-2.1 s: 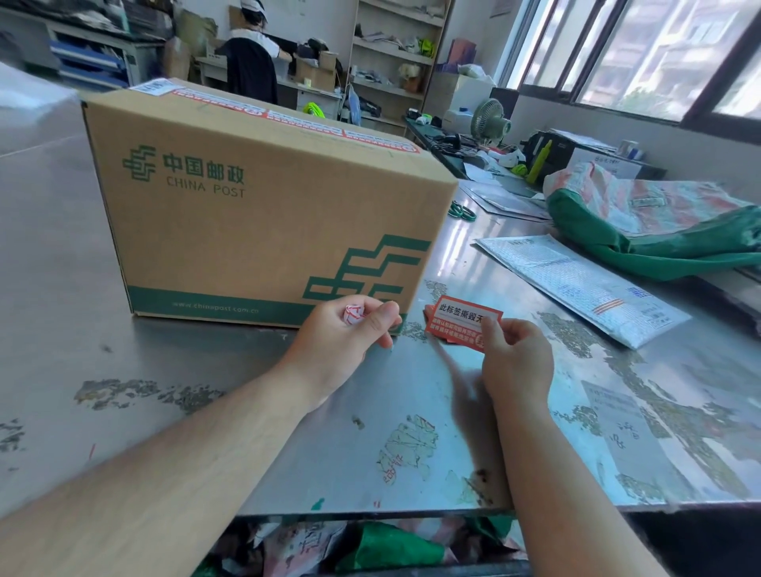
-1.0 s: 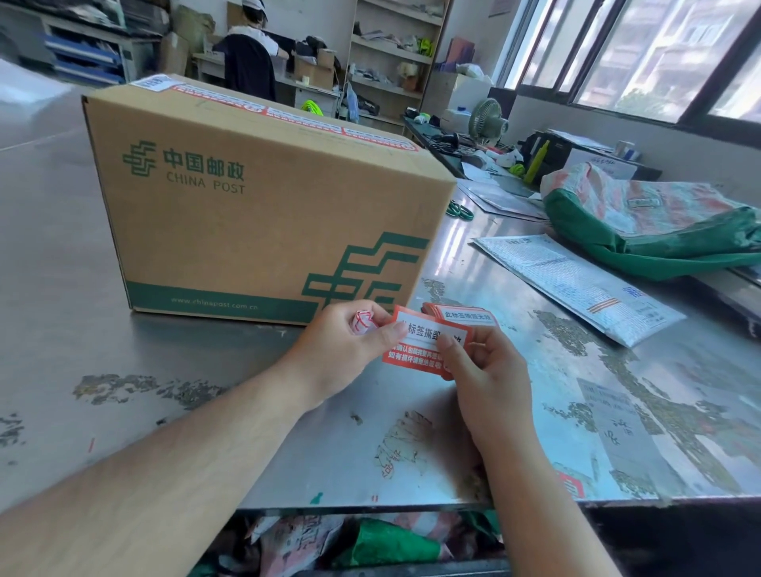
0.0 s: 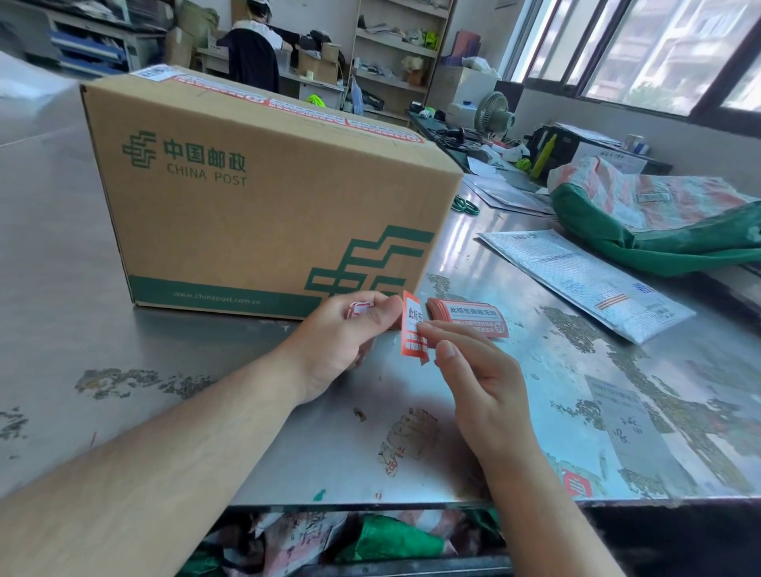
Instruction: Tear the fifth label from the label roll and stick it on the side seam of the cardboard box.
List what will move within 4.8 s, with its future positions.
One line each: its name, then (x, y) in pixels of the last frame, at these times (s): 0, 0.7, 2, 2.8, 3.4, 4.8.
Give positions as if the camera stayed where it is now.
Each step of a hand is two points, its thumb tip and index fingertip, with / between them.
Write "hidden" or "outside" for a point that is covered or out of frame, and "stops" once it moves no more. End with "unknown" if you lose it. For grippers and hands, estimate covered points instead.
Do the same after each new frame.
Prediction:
red and white seal label: (414, 326) (416, 331) (419, 338) (413, 337) (410, 341) (419, 350)
crumpled wad of label backing paper: (358, 309) (360, 313) (366, 318) (369, 318) (372, 321) (382, 333)
left hand: (411, 293)/(410, 326) (409, 316)/(409, 323) (409, 331)/(406, 336) (406, 330)/(408, 334) (415, 330)/(416, 337) (413, 350)/(408, 355)
right hand: (446, 339)/(420, 328) (442, 342)/(416, 334) (453, 341)/(417, 336) (445, 343)/(410, 328) (444, 344)/(406, 329) (438, 331)/(416, 358)

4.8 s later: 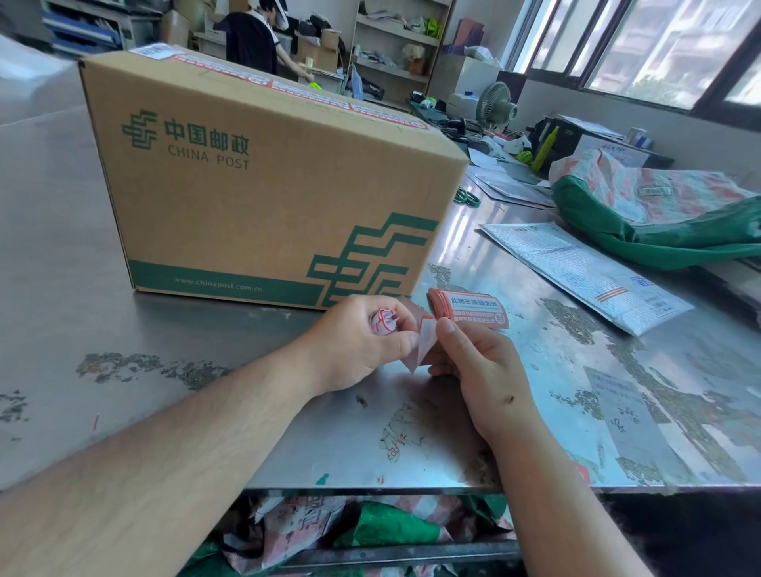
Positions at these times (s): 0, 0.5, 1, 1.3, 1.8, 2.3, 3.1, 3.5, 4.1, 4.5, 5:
red and white seal label: (421, 338) (432, 322) (430, 325) (428, 324) (422, 329) (489, 321) (450, 330) (455, 313) (415, 306) (420, 297) (429, 252)
crumpled wad of label backing paper: (384, 321) (368, 299) (375, 309) (365, 298) (363, 293) (355, 289) (405, 343) (374, 307) (346, 255) (345, 223) (345, 151)
left hand: (415, 338)/(410, 343) (404, 311)/(398, 319) (423, 322)/(403, 325) (399, 306)/(381, 306) (401, 282)/(400, 291) (368, 294)/(374, 282) (436, 343)/(427, 323) (419, 308)/(400, 299) (393, 271)/(381, 291) (400, 240)/(386, 259) (414, 171)/(392, 208)
right hand: (441, 319)/(418, 346) (462, 317)/(441, 335) (457, 316)/(431, 328) (458, 317)/(436, 333) (457, 321)/(443, 341) (502, 318)/(501, 331) (471, 324)/(461, 327) (486, 311)/(473, 324) (427, 346)/(431, 348) (467, 312)/(459, 317) (463, 230)/(442, 264)

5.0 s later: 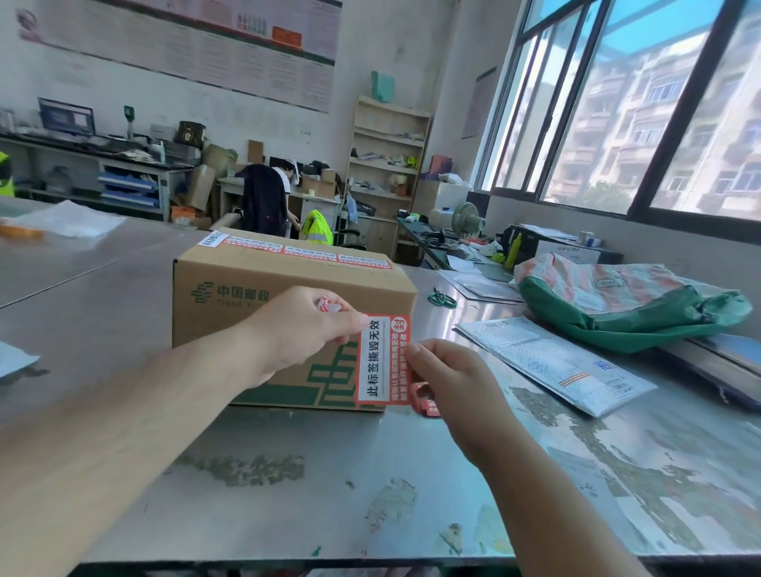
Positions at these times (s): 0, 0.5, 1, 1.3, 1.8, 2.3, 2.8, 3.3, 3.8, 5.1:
red and white seal label: (384, 360) (422, 263) (409, 258) (404, 259) (403, 262) (403, 264) (399, 270) stops
crumpled wad of label backing paper: (328, 305) (354, 235) (376, 226) (374, 236) (376, 248) stops
left hand: (369, 313)/(359, 334) (381, 237)/(377, 255) (396, 240)/(387, 242) (390, 239)/(386, 244) (392, 254)/(384, 260) (396, 257)/(391, 261) (395, 258)/(391, 265) (399, 260)/(391, 265) (400, 263)/(397, 262) (396, 261)/(401, 266)
right hand: (406, 344)/(394, 367) (438, 264)/(434, 271) (414, 257)/(409, 266) (410, 260)/(404, 271) (410, 264)/(404, 273) (410, 265)/(406, 276) (405, 280)/(405, 287) (390, 275)/(385, 283) (394, 281)/(379, 286) (416, 261)/(384, 261)

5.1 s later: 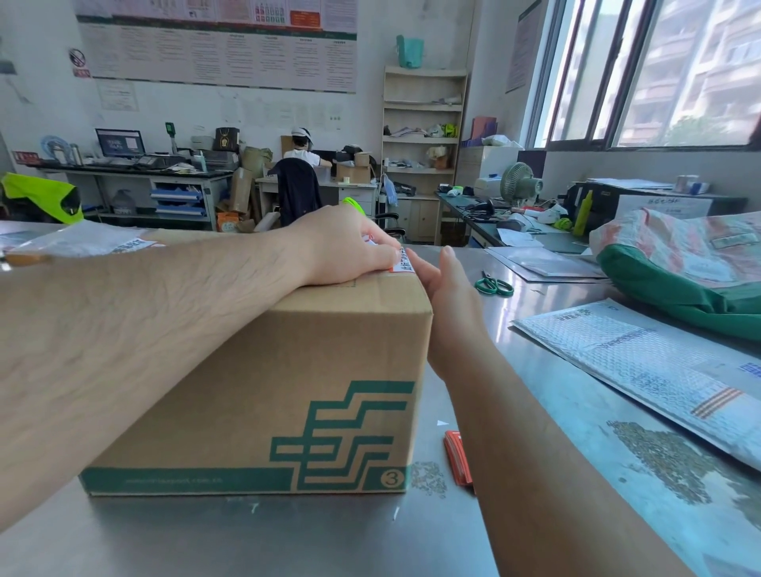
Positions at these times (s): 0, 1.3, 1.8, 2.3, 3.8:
left hand: (401, 252)/(414, 257) (374, 199)/(382, 235) (375, 204)/(375, 245) (383, 169)/(378, 225) unknown
right hand: (438, 247)/(392, 251) (377, 249)/(388, 268) (386, 275)/(390, 289) (397, 260)/(411, 288) outside

